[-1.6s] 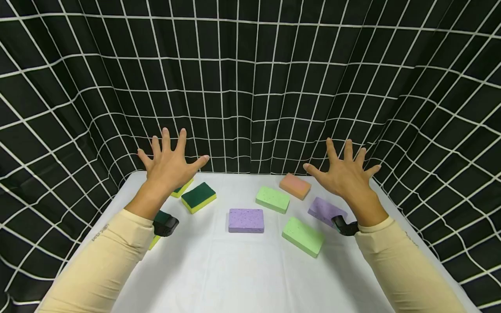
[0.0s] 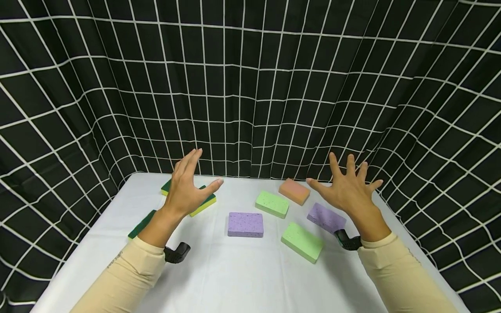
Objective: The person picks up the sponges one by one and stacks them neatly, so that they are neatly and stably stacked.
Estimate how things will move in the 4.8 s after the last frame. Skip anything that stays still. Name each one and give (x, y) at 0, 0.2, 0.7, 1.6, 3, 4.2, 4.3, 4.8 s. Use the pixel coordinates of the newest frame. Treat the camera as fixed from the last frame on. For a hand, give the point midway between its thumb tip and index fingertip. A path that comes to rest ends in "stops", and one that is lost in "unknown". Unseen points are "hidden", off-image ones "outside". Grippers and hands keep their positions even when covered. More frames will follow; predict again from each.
left hand: (216, 165) (218, 168) (224, 178) (232, 193) (237, 209) (239, 221) stops

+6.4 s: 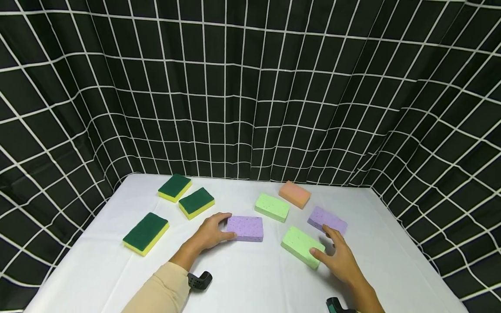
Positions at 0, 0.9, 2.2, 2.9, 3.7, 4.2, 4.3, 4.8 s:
light green sponge: (303, 246) (303, 244) (319, 219) (308, 209) (275, 203) (261, 205) (259, 206) (252, 213)
right hand: (321, 237) (317, 252) (335, 226) (324, 215) (290, 208) (277, 208) (276, 209) (267, 215)

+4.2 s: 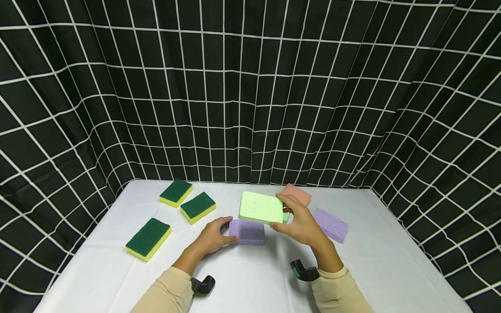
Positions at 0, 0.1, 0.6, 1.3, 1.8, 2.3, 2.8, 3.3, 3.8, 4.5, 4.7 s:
light green sponge: (261, 208) (260, 208) (253, 216) (247, 225) stops
right hand: (278, 211) (276, 211) (268, 218) (262, 225) (262, 225) (264, 225) (264, 225) (265, 226) (266, 224) (289, 198) (290, 199)

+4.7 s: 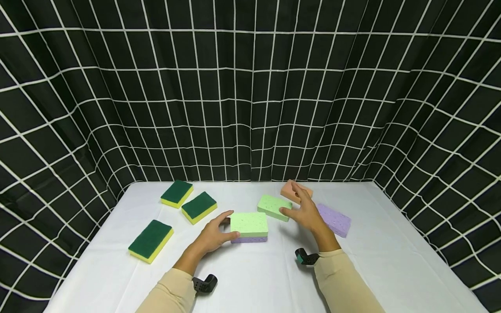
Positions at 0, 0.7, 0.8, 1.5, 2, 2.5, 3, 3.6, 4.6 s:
light green sponge: (274, 207) (274, 207) (274, 207) (275, 206) (282, 203) (289, 195) (289, 190) (281, 191) (257, 201)
right hand: (291, 196) (291, 206) (290, 207) (292, 207) (300, 203) (308, 197) (310, 192) (302, 192) (278, 201)

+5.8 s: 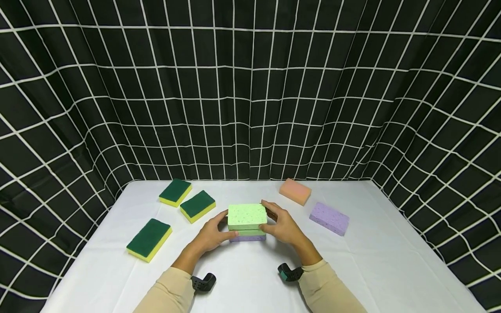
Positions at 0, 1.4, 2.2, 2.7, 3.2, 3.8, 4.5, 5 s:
right hand: (266, 214) (266, 215) (266, 216) (273, 206) (298, 189) (330, 179) (351, 183) (355, 192)

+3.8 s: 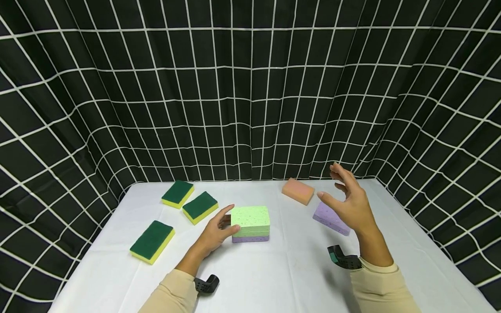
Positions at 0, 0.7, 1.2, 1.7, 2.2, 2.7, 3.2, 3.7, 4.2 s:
purple sponge: (330, 219) (330, 219) (330, 219) (330, 219) (330, 219) (330, 219) (334, 217) (339, 214) (345, 211)
right hand: (332, 179) (354, 183) (358, 191) (356, 204) (352, 213) (350, 219) (352, 221) (357, 217) (364, 213)

